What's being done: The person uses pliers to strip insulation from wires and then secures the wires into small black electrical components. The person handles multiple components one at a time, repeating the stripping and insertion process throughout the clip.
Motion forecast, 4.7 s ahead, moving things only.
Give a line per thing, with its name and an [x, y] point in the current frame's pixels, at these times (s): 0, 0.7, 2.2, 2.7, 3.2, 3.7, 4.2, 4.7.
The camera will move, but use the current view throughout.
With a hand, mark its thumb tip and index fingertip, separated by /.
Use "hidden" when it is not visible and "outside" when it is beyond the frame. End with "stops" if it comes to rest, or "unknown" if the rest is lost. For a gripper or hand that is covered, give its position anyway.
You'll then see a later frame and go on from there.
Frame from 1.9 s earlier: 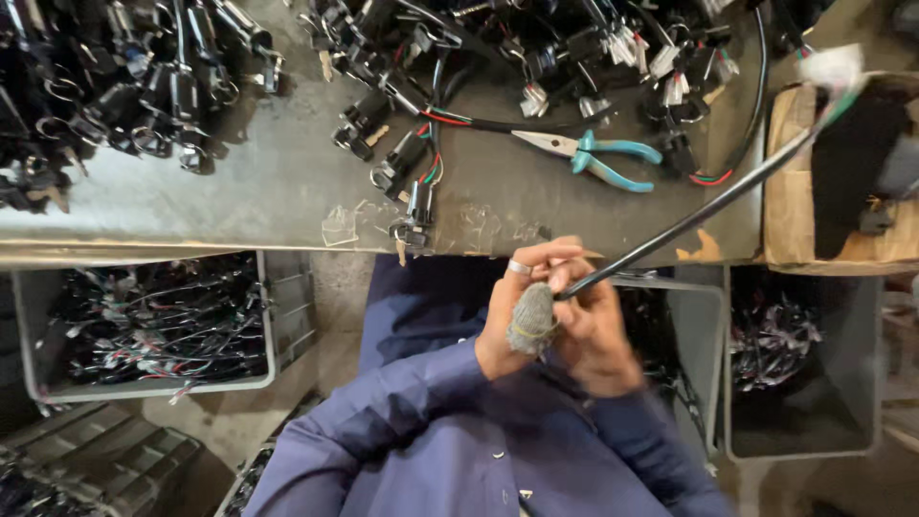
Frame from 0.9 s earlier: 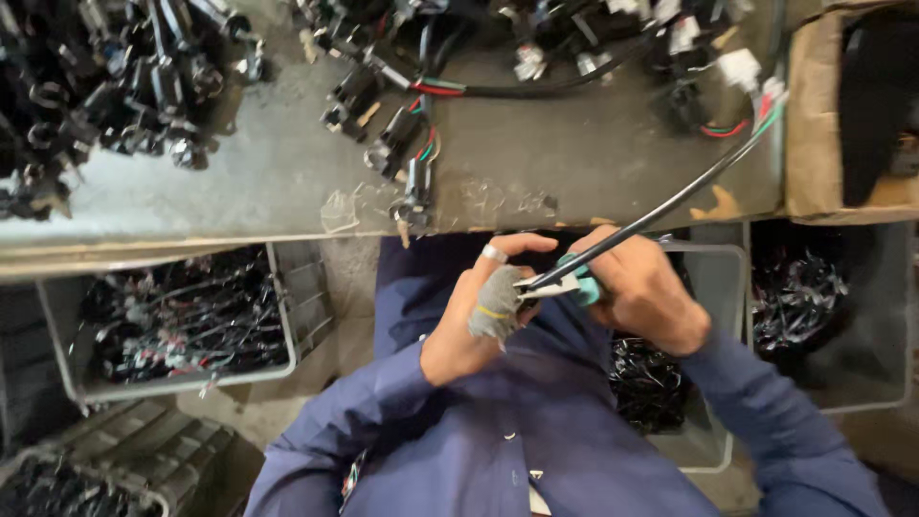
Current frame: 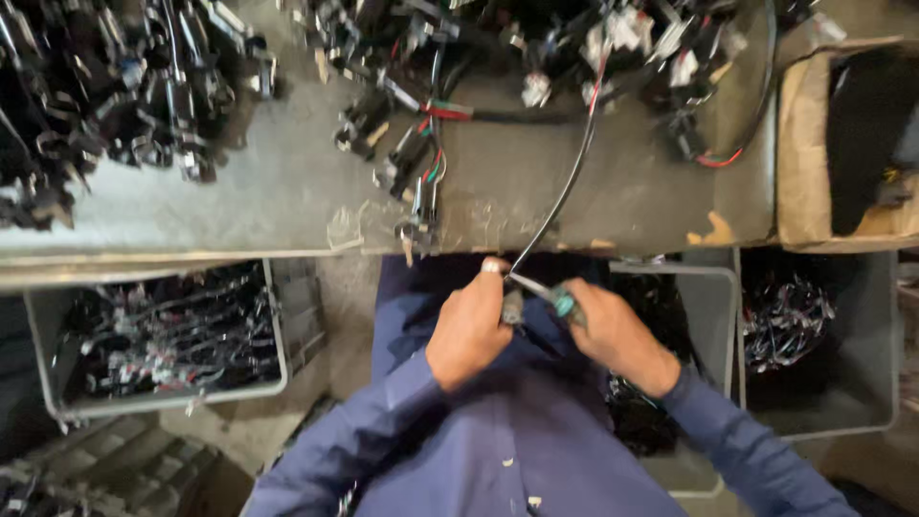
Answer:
teal-handled needle-nose pliers: [560, 300] [550, 308] [581, 129] stops
black ignition switch with cable: [508, 284] [512, 299] [196, 81] stops
black ignition switch with cable: [402, 89] [402, 89] [512, 243] [572, 329] [536, 292] [507, 271] [514, 279] [492, 262]
left hand: [506, 298]/[503, 268] [526, 317]/[528, 274] [496, 270]/[508, 244] [567, 351]/[578, 319] [543, 315]/[553, 291] [519, 293]/[515, 254] [519, 315]/[533, 275] [503, 272]/[501, 231]
right hand: [568, 310]/[564, 289] [552, 320]/[544, 287] [681, 145]/[601, 126] [781, 217]/[744, 247] [612, 289]/[575, 288] [541, 274]/[547, 258] [535, 280]/[537, 268] [524, 301]/[517, 261]

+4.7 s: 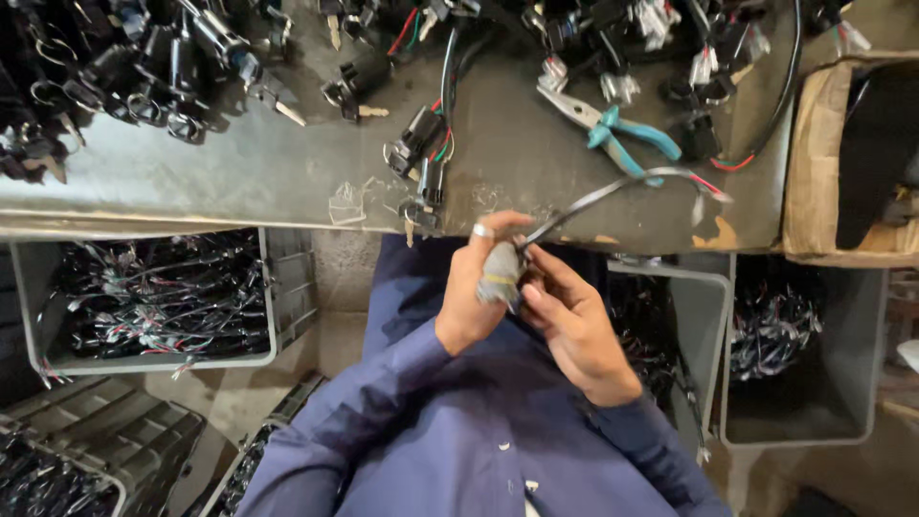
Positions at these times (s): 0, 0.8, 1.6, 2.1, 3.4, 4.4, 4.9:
teal-handled needle-nose pliers: [605, 126] [605, 126] [582, 293] [577, 291] [549, 293] [556, 310] [569, 160]
black ignition switch with cable: [515, 256] [541, 269] [529, 290] [522, 277] [495, 269] [504, 281] hidden
left hand: [523, 266]/[524, 225] [540, 251]/[539, 235] [543, 292]/[553, 253] [526, 294]/[523, 255] [485, 290]/[485, 249] [503, 309]/[512, 248] [187, 62]/[148, 15]
right hand: [540, 297]/[536, 256] [562, 266]/[584, 229] [577, 308]/[572, 271] [591, 317]/[578, 272] [554, 317]/[551, 283] [545, 314]/[550, 293] [571, 220]/[593, 168]

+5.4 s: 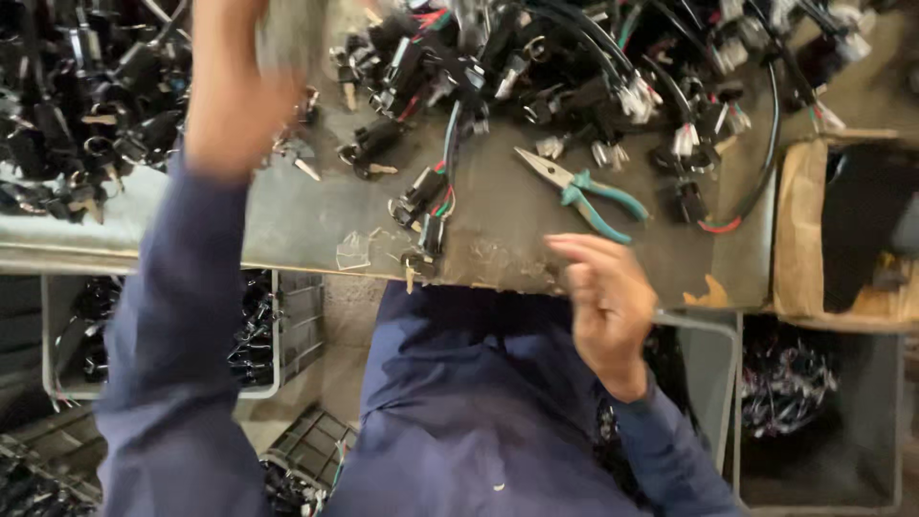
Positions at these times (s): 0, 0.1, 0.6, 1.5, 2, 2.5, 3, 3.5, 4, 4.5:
teal-handled needle-nose pliers: [576, 188] [576, 188] [576, 188] [576, 188] [576, 188] [576, 188] [576, 188] [576, 188] [576, 188] [528, 360]
black ignition switch with cable: hidden [428, 196] [545, 333] [536, 313] [533, 319] [528, 331] [504, 297] [515, 309] [521, 326] [498, 310]
left hand: [356, 92]/[355, 71] [423, 226]/[429, 200] [561, 355]/[560, 330] [532, 336]/[541, 283] [527, 346]/[542, 297] [519, 354]/[544, 309] [512, 295]/[515, 269] [532, 319]/[532, 281] [525, 323]/[522, 297] [503, 302]/[508, 284]
right hand: [566, 246]/[556, 211] [604, 228]/[548, 192] [739, 252]/[702, 245] [571, 321]/[575, 308] [564, 328]/[571, 305] [546, 331]/[570, 282] [528, 334]/[527, 295] [534, 337]/[530, 309] [541, 287]/[565, 268] [519, 383]/[528, 342]

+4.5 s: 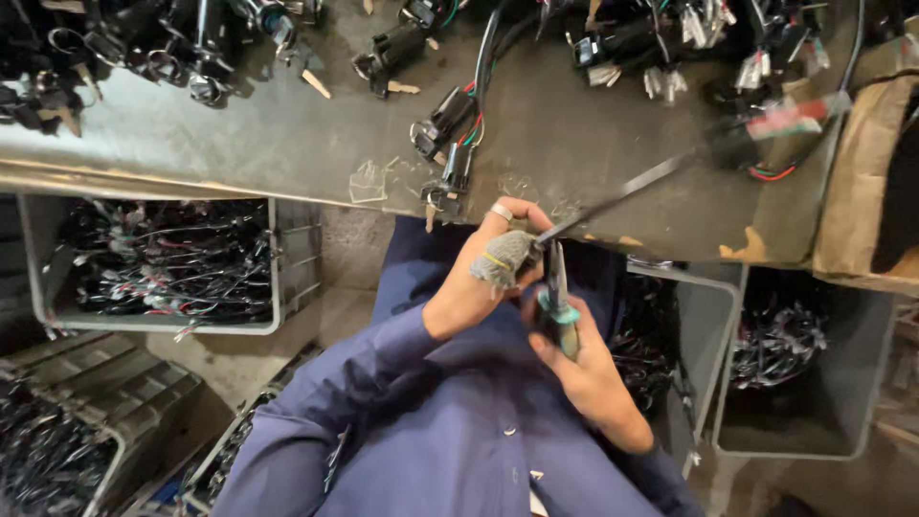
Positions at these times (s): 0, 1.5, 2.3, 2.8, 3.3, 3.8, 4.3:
teal-handled needle-nose pliers: [559, 304] [567, 286] [560, 304] [558, 290] [594, 157] stops
black ignition switch with cable: [531, 250] [514, 256] [525, 287] [491, 275] hidden hidden hidden
black ignition switch with cable: [735, 146] [735, 146] [735, 146] [735, 146] [735, 146] [748, 263] [628, 309]
left hand: [539, 241]/[544, 222] [507, 267]/[508, 242] [529, 301]/[543, 272] [489, 294]/[491, 248] [516, 186]/[541, 124] [716, 284]/[759, 250] [586, 344]/[611, 310]
right hand: [543, 328]/[555, 287] [569, 300]/[572, 278] [540, 306]/[542, 280] [553, 304]/[555, 279] [800, 154]/[855, 130] [799, 226]/[809, 211] [819, 277]/[745, 298]

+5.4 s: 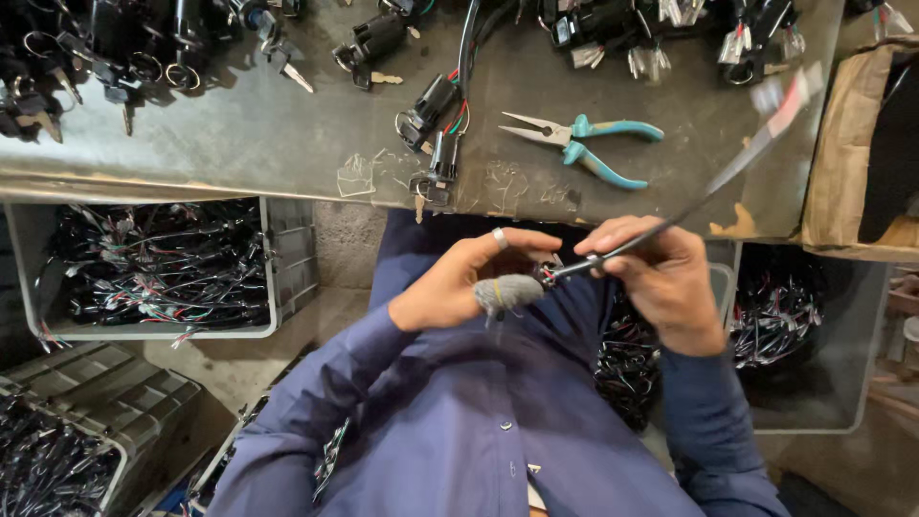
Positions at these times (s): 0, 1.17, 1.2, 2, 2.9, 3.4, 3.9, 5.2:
teal-handled needle-nose pliers: [576, 139] [576, 139] [576, 139] [576, 139] [576, 139] [576, 139] [570, 160] [587, 263]
black ignition switch with cable: [531, 270] [539, 266] [539, 266] [537, 267] [527, 241] [544, 260] [528, 236] [516, 253]
left hand: [532, 288]/[553, 243] [527, 294]/[555, 246] [528, 292]/[554, 245] [537, 288]/[553, 245] [546, 264]/[535, 206] [563, 256]/[565, 207] [535, 231]/[527, 211] [526, 283]/[539, 235]
right hand: [607, 263]/[602, 244] [559, 264]/[562, 255] [559, 265]/[561, 256] [555, 258]/[589, 210] [533, 284]/[535, 247] [568, 285]/[559, 248] [565, 197]/[592, 169] [596, 289]/[578, 245]

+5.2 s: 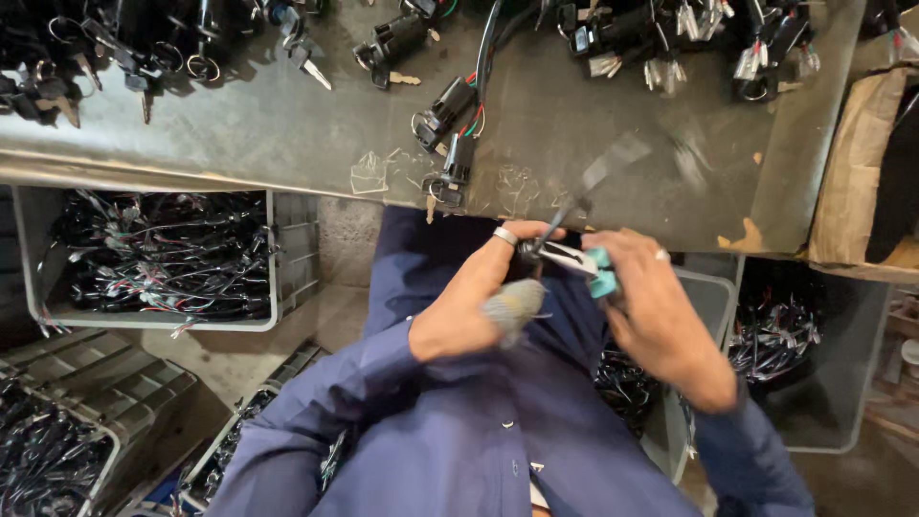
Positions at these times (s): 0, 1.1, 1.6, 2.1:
teal-handled needle-nose pliers: [596, 269] [559, 281] [551, 288] [570, 296]
black ignition switch with cable: [530, 254] [511, 254] [508, 256] [535, 306]
left hand: [537, 285]/[552, 238] [503, 275]/[505, 239] [497, 275]/[502, 235] [550, 334]/[563, 284]
right hand: [604, 294]/[590, 250] [569, 294]/[565, 270] [553, 306]/[554, 276] [536, 295]/[538, 273]

